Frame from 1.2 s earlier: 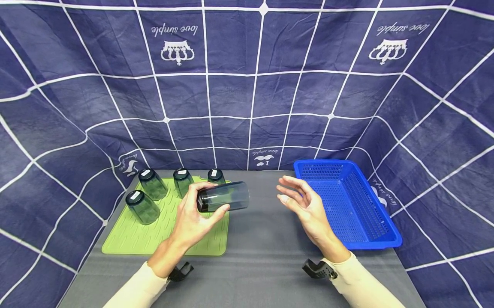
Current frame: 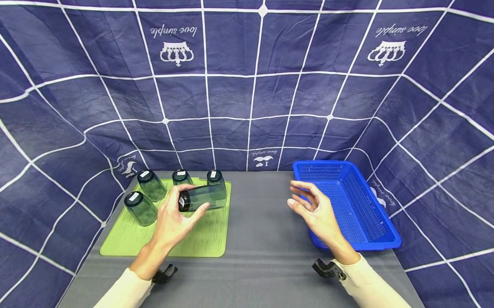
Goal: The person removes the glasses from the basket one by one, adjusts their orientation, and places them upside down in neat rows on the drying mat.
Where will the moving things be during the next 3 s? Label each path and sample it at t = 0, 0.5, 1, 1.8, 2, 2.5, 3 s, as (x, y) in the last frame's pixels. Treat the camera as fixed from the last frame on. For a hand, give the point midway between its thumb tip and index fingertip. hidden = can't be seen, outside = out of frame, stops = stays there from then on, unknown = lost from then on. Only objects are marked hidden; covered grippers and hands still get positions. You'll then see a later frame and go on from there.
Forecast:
dark green drinking glass: (203, 198) (195, 199) (191, 202) (182, 208) (180, 208) stops
left hand: (194, 198) (187, 198) (182, 199) (173, 201) stops
right hand: (290, 195) (295, 195) (298, 196) (303, 198) (304, 199) stops

